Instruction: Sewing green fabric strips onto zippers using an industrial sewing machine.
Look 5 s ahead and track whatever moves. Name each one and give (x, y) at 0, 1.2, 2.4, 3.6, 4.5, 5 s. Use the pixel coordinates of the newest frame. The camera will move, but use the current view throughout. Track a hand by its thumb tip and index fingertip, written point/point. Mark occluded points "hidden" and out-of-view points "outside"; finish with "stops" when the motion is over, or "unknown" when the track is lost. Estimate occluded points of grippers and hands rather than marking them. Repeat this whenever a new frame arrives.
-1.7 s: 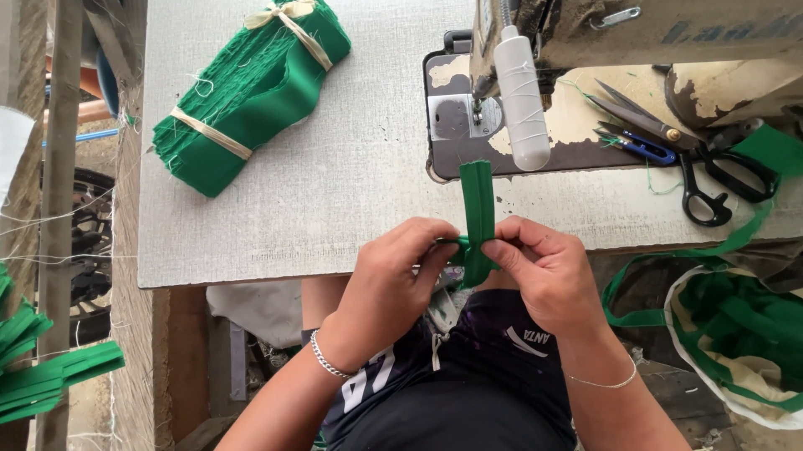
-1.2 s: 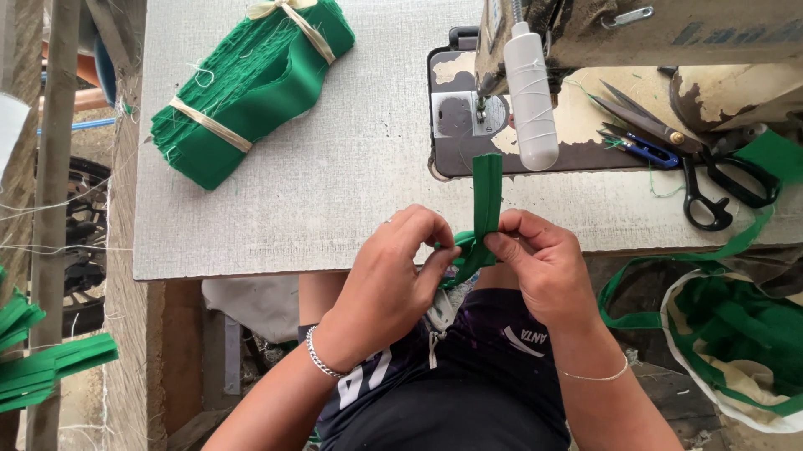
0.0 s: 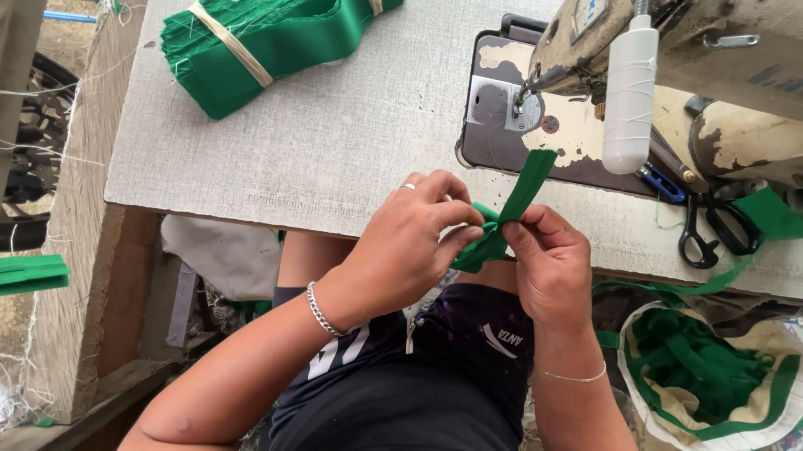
green fabric strip with zipper: (499, 225) (496, 215) (488, 215) (482, 200) (470, 195) (473, 192)
left hand: (478, 230)/(474, 229) (481, 217)/(486, 216) (481, 215)/(465, 207) (485, 140)/(488, 145) (479, 147)/(472, 155) (486, 145)/(477, 151)
right hand: (506, 223)/(501, 222) (504, 217)/(494, 222) (498, 223)/(497, 215) (498, 150)/(493, 153) (531, 160)/(513, 143) (505, 122)/(517, 124)

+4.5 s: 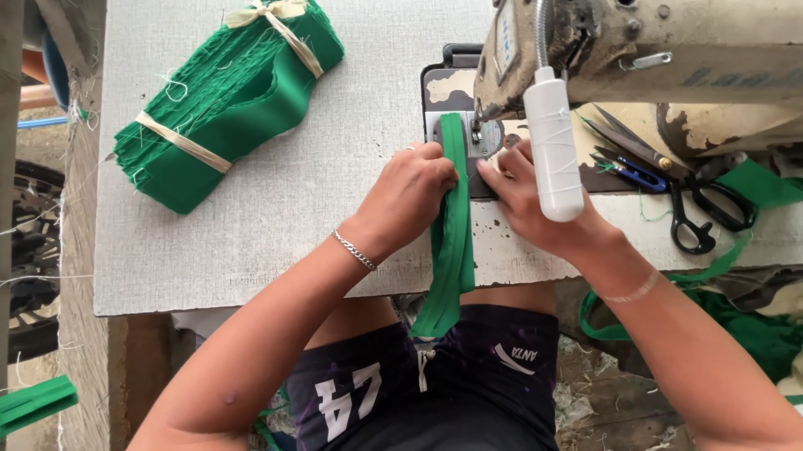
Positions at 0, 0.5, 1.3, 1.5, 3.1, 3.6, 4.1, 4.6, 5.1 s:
green fabric strip with zipper: (450, 228) (452, 226) (456, 223) (460, 217) (478, 242) (477, 225) (484, 231) (484, 227) (479, 235)
left hand: (449, 179)/(443, 189) (454, 178)/(447, 185) (461, 169)/(457, 175) (466, 161)/(463, 162) (466, 142)/(471, 137) (474, 138)/(474, 133) (477, 145)/(479, 140) (478, 137)/(480, 127) (463, 303)/(460, 278)
right hand: (502, 184)/(480, 171) (470, 147)/(483, 145) (474, 199)/(474, 177) (481, 186)/(497, 173) (700, 160)/(698, 145) unknown

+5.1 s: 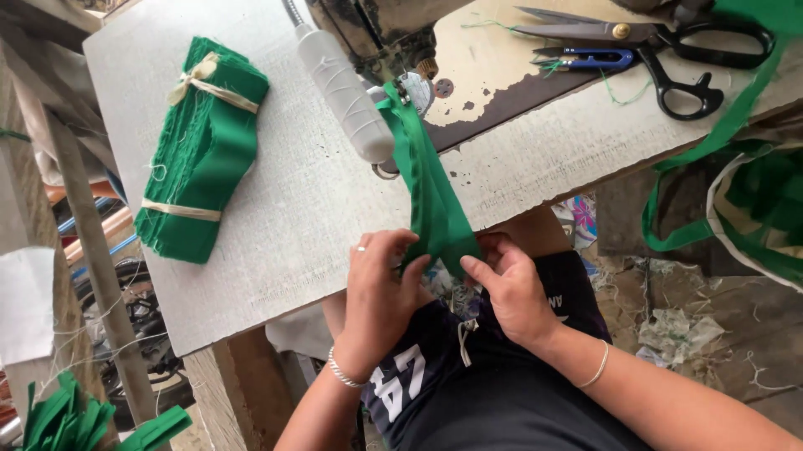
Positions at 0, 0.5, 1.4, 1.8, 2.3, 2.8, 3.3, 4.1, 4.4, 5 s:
green fabric strip with zipper: (429, 188) (428, 183) (417, 195) (414, 189) (422, 189) (411, 190) (406, 190) (410, 192) (389, 155) (360, 96)
left hand: (429, 258)/(413, 236) (434, 274)/(429, 262) (432, 254)/(439, 250) (431, 262)/(448, 244) (446, 266)/(454, 255) (442, 272)/(447, 269) (452, 273)/(441, 222) (414, 208)/(414, 165) (401, 170)/(397, 133) (390, 130)/(389, 106)
right hand: (463, 257)/(467, 249) (460, 271)/(480, 243) (464, 257)/(452, 253) (478, 257)/(480, 248) (466, 261)/(464, 262) (482, 257)/(467, 249) (460, 274)/(454, 270) (448, 246)/(452, 251) (436, 200)/(443, 208) (405, 150)/(404, 139)

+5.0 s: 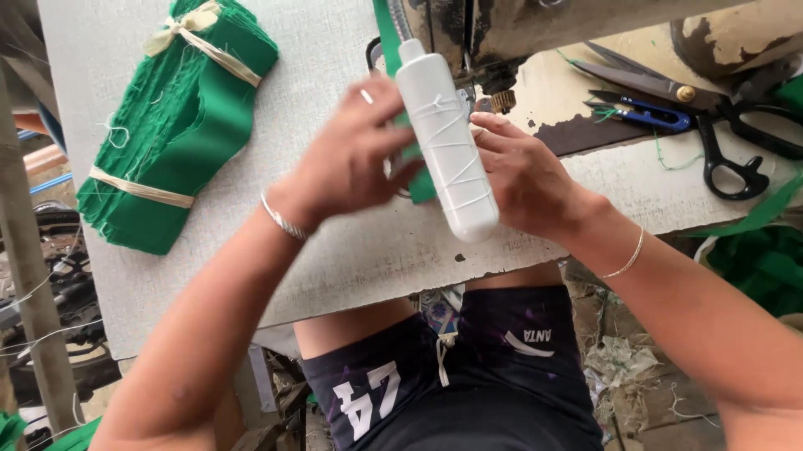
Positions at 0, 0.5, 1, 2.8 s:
green fabric strip with zipper: (399, 106) (401, 99) (397, 91) outside
left hand: (425, 152)/(432, 126) (433, 217)/(440, 179) (431, 219)/(443, 182) (423, 153)/(428, 98)
right hand: (438, 178)/(439, 165) (453, 187)/(449, 162) (451, 180)/(476, 186) unknown

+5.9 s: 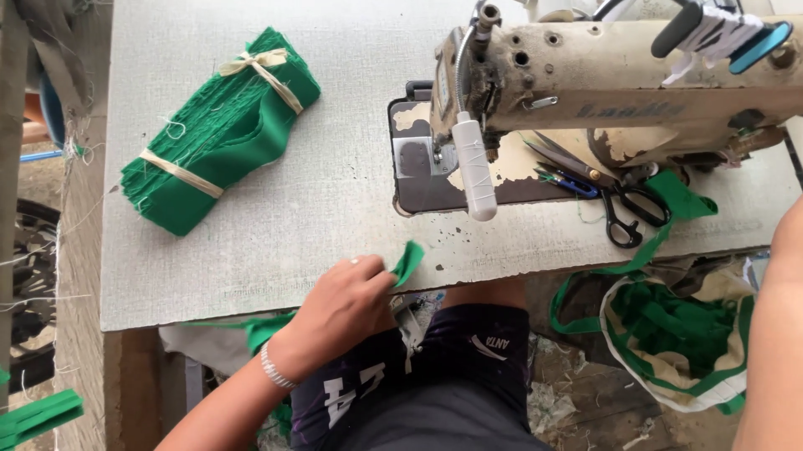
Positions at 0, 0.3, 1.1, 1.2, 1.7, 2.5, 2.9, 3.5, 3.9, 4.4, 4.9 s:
green fabric strip with zipper: (401, 269) (368, 303) (371, 310) (373, 309) (381, 312) (385, 332) (388, 335) (382, 314) (405, 303) (376, 320) (345, 330)
blue thread snips: (567, 182) (567, 182) (442, 272) (440, 273) (436, 269) (437, 300) (434, 308) (488, 247) (521, 210) stops
left hand: (383, 289)/(377, 297) (370, 321)/(377, 318) (390, 319)/(389, 313) (390, 319)/(388, 315) (395, 325)/(392, 317) (387, 336)/(398, 328) (386, 337)/(397, 328) (400, 334)/(403, 311) (415, 316)/(413, 300) (405, 330)/(392, 331) (373, 333)/(363, 335)

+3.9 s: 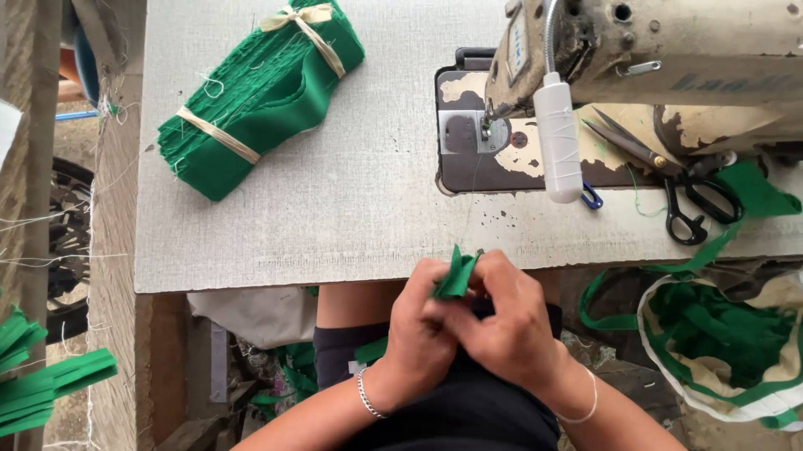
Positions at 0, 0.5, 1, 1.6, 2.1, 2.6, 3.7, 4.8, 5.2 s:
green fabric strip with zipper: (454, 278) (418, 294) (385, 301) (413, 277) (439, 293) (451, 280) (475, 278) (483, 291) (494, 294)
left hand: (464, 293)/(462, 277) (448, 308)/(434, 308) (414, 307)/(403, 309) (443, 285)/(430, 280) (449, 293)/(445, 293) (448, 278)/(445, 281) (472, 256)/(470, 259) (474, 269)/(468, 260) (486, 292)/(487, 274)
right hand: (434, 317)/(468, 288) (490, 139)/(500, 128) (538, 128)/(555, 135) (424, 334)/(466, 296) (462, 291)/(463, 299) (462, 284)/(468, 242) (482, 260)/(481, 254) (477, 273)/(474, 278) (481, 281)/(476, 287)

